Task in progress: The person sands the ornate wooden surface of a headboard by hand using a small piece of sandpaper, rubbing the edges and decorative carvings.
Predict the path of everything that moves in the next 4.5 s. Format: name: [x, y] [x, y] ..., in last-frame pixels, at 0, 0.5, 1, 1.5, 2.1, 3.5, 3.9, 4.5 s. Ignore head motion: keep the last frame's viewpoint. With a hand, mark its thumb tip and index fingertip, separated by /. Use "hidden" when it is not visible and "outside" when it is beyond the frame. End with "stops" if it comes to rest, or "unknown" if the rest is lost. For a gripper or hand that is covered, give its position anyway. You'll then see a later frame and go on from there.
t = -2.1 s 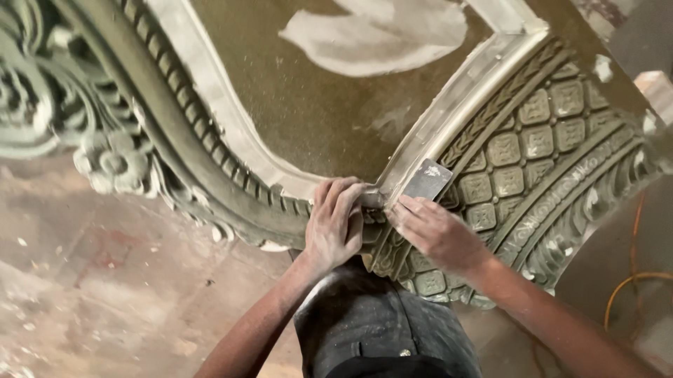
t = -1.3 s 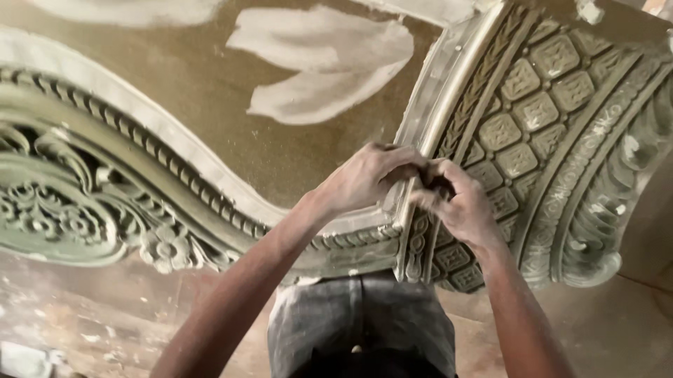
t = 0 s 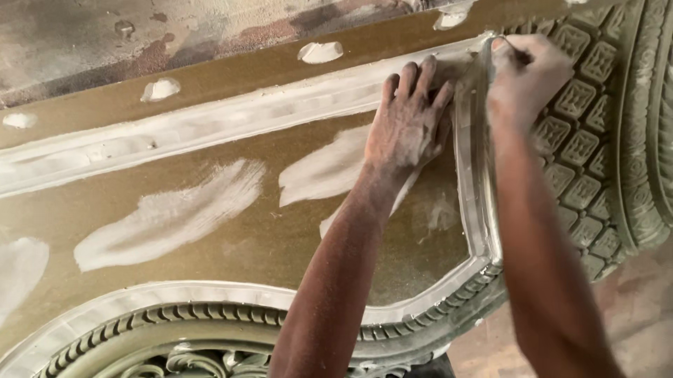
small gray piece of sandpaper: [490, 58] [488, 54] [483, 57] [485, 60] [513, 44] [528, 151] [469, 266] [460, 345]
left hand: [443, 133]/[449, 80] [438, 133]/[446, 80] [439, 116]/[438, 78] [439, 117]/[440, 72] [431, 130]/[441, 79] [440, 120]/[438, 83] [437, 134]/[439, 98] [458, 371]/[481, 337]
right hand: [502, 44]/[498, 44] [505, 40]/[499, 47] [504, 37]/[496, 47] [507, 31]/[500, 42] [512, 22]/[501, 33] [561, 123]/[517, 128] [467, 280]/[463, 260] [465, 312]/[453, 311]

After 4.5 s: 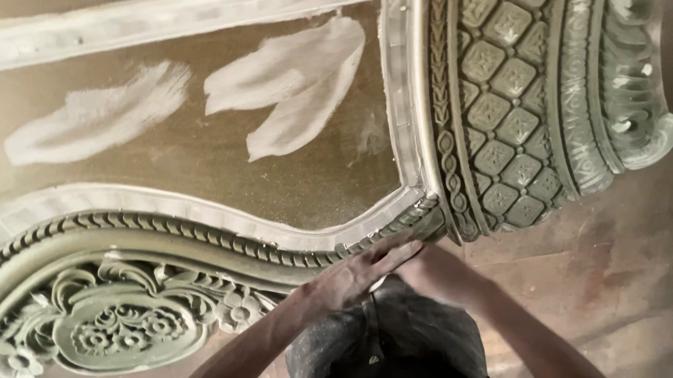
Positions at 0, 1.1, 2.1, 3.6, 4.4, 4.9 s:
small gray piece of sandpaper: [405, 255] [436, 199] [367, 226] [235, 181] [282, 195] [127, 184]
left hand: [399, 276]/[419, 237] [409, 224]/[431, 192] [337, 237]/[375, 232] [177, 205]/[158, 185] [170, 203]/[153, 183] [116, 221]/[100, 202]
right hand: [415, 230]/[404, 230] [476, 101]/[488, 75] [478, 97]/[484, 71] [283, 202]/[255, 190] [302, 208]/[281, 196] [160, 177]/[132, 185]

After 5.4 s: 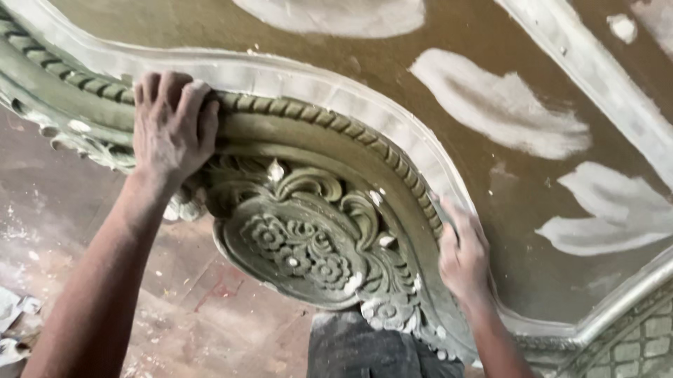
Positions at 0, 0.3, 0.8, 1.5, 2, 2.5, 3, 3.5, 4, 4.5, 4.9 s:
small gray piece of sandpaper: [443, 213] [267, 97] [330, 141] [207, 178] [203, 203] [211, 200] [172, 203] [175, 178] [180, 184] [165, 151] [202, 189]
left hand: [212, 102]/[201, 91] [214, 98]/[202, 91] [202, 116]/[192, 107] [56, 85]/[52, 70] [49, 66]/[21, 25] [58, 73]/[41, 28] [104, 106]/[97, 73] [105, 129]/[107, 93] [89, 129]/[121, 92] [103, 130]/[136, 93] [108, 124]/[145, 94]
right hand: [444, 217]/[441, 190] [304, 98]/[262, 81] [327, 144]/[316, 131] [233, 183]/[214, 183] [225, 207]/[214, 205] [230, 205]/[217, 202] [178, 204]/[179, 199] [179, 190]/[179, 180] [179, 187]/[180, 176] [173, 165]/[176, 158] [191, 191]/[208, 181]

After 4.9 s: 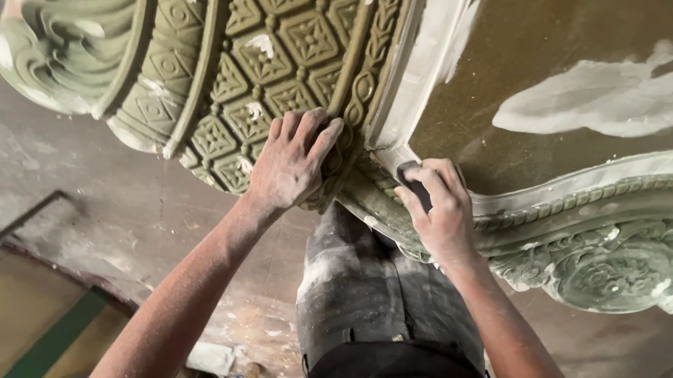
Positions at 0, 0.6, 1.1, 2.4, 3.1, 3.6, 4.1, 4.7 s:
small gray piece of sandpaper: [412, 184] [395, 179] [378, 150] [372, 161] [428, 166] [473, 97] outside outside
left hand: [312, 157]/[336, 114] [311, 149]/[338, 111] [314, 145]/[340, 107] [317, 144]/[336, 107] [315, 155]/[330, 121] [340, 106]/[392, 59] outside outside
right hand: [401, 189]/[415, 174] [386, 168]/[389, 163] [375, 152]/[376, 154] [375, 163]/[376, 171] [426, 162]/[430, 144] [463, 118]/[490, 75] [525, 3]/outside outside

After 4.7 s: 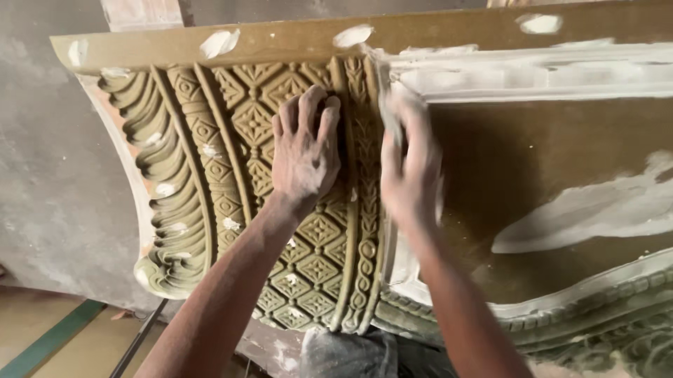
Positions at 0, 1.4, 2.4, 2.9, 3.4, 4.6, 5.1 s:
small gray piece of sandpaper: [390, 118] [412, 99] [416, 142] [436, 280] [439, 110] [424, 229] [434, 216]
left hand: [335, 136]/[338, 100] [337, 129]/[347, 92] [339, 105]/[354, 78] [384, 240]/[423, 260] [383, 170]/[418, 186] [392, 253]/[403, 269] [396, 247]/[412, 256]
right hand: [396, 130]/[396, 100] [408, 146]/[403, 117] [422, 173]/[418, 144] [476, 282]/[512, 267] [509, 282]/[555, 282] [507, 279]/[551, 282] [513, 281]/[557, 285]

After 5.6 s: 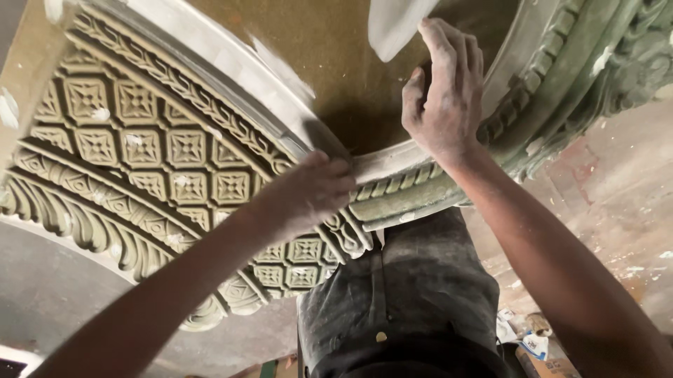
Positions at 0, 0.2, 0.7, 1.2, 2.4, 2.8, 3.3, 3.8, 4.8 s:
small gray piece of sandpaper: [313, 150] [244, 88] [204, 74] [108, 32] [289, 232] [284, 240] [290, 211] [242, 172] [282, 223]
left hand: [321, 204]/[340, 199] [295, 169]/[323, 164] [224, 123]/[249, 111] [242, 154]/[262, 142] [288, 233]/[266, 223] [289, 243]/[269, 230] [323, 226]/[285, 210] [277, 183]/[225, 182] [311, 234]/[263, 228]
right hand: [429, 64]/[432, 20] [430, 72]/[435, 26] [435, 68]/[439, 16] [442, 61]/[444, 12] [330, 169]/[309, 155] [334, 157]/[312, 144] [310, 146]/[287, 135] [292, 126]/[268, 116] [237, 95]/[186, 82]

